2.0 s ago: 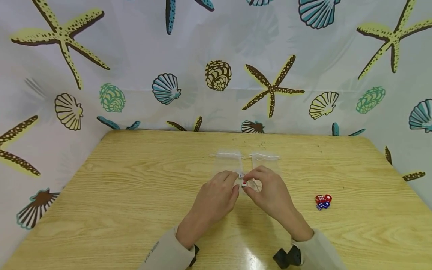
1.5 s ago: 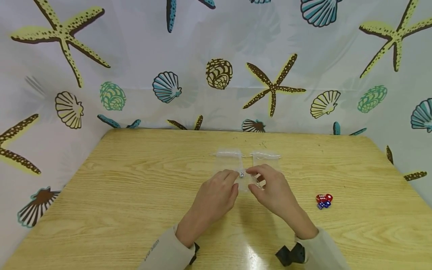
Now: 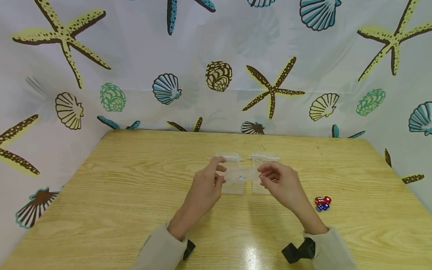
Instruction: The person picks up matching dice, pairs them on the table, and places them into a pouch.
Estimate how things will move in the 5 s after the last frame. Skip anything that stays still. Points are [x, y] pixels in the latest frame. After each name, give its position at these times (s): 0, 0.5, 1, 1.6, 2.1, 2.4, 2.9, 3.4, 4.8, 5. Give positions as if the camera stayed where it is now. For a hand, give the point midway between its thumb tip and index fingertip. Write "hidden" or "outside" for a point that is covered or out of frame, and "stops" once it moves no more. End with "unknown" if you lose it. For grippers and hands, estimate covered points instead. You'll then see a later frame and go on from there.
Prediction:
left hand: [213, 165] [211, 170] [213, 172] [214, 172] [211, 170] [211, 171] [211, 172] [201, 170] [192, 164] [191, 159]
right hand: [244, 171] [246, 171] [238, 176] [243, 173] [243, 178] [243, 176] [244, 176] [247, 173] [260, 160] [259, 153]

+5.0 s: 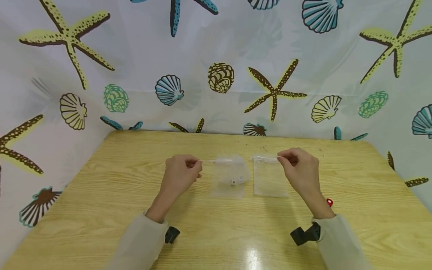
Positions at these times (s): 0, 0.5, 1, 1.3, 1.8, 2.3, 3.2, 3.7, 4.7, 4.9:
sheer white drawstring pouch: [238, 173] [224, 170] [196, 182] [187, 183] [189, 176] [192, 173] [191, 175] [191, 175] [192, 168] [192, 168]
white die: [233, 181] [220, 182] [195, 196] [185, 194] [187, 190] [187, 190] [189, 188] [188, 190] hidden hidden
white die: [241, 180] [227, 181] [204, 196] [194, 194] [195, 191] [197, 190] [196, 189] [196, 191] [197, 193] hidden
left hand: [193, 160] [176, 152] [151, 151] [143, 154] [151, 155] [168, 164] [175, 172] [174, 175] [199, 170] [205, 175]
right hand: [261, 154] [249, 148] [224, 154] [213, 158] [214, 154] [200, 166] [189, 182] [191, 179] [240, 183] [255, 183]

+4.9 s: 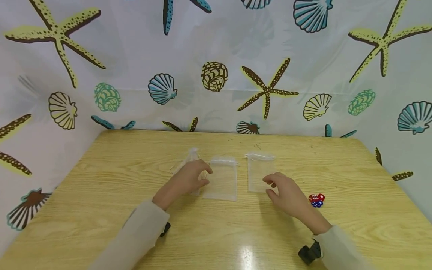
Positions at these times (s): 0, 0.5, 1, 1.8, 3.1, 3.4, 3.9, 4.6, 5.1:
blue die: [315, 204] [315, 204] [315, 204] [312, 206] [308, 202] [297, 201] [273, 205] [242, 216] [236, 221]
left hand: [200, 173] [206, 182] [203, 186] stops
right hand: [249, 181] [279, 183] [297, 190] [292, 197] [287, 196] [277, 196] [256, 200] [230, 208] [224, 213]

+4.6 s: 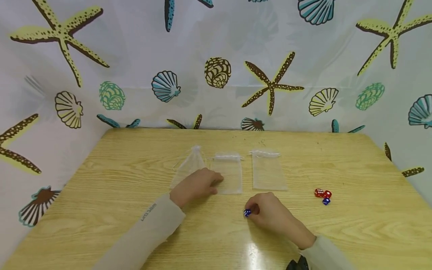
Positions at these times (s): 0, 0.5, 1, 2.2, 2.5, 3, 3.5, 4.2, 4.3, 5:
blue die: [326, 201] [326, 201] [326, 201] [326, 201] [326, 201] [325, 202] [324, 201] [316, 204] [311, 206] [278, 208]
right hand: [234, 205] [228, 210] [237, 206] [298, 191] [307, 193] [308, 194] [302, 197] [295, 198] [291, 200] [262, 202]

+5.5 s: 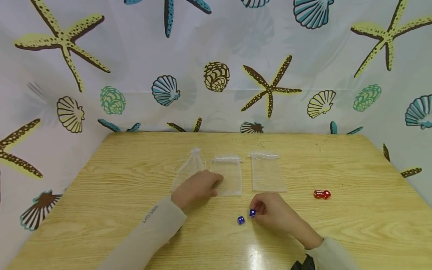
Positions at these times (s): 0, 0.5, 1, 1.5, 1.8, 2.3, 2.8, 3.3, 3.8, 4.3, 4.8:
sheer white drawstring pouch: [227, 175] [227, 175] [228, 178] [229, 183] [229, 182] [231, 177] [236, 178] [243, 181] [245, 182] [244, 181] [238, 184]
blue die: [252, 213] [247, 220] stops
left hand: [205, 185] [205, 185] [204, 184] [203, 180] [203, 178] [209, 177] [213, 180] [216, 184] [218, 182] [205, 163] [205, 158]
right hand: [241, 206] [235, 212] [237, 210] [238, 195] [236, 183] [238, 166] [236, 163] [238, 164] [240, 164] [240, 163] [234, 166]

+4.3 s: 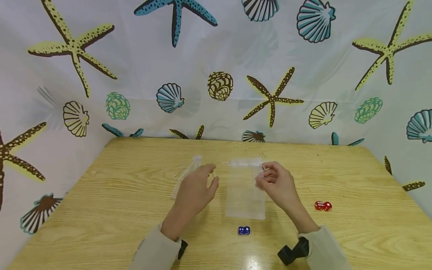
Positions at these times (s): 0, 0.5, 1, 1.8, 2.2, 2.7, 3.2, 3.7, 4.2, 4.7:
sheer white drawstring pouch: [246, 189] [239, 192] [237, 195] [243, 181] [243, 185] [243, 183] [246, 186] [242, 187] stops
left hand: [207, 170] [208, 164] [212, 168] [223, 177] [224, 180] [223, 175] [229, 182] [221, 180] [221, 181] [223, 183]
right hand: [242, 170] [236, 173] [236, 173] [242, 170] [239, 178] [237, 177] [230, 181] [229, 183] [231, 182] [230, 186]

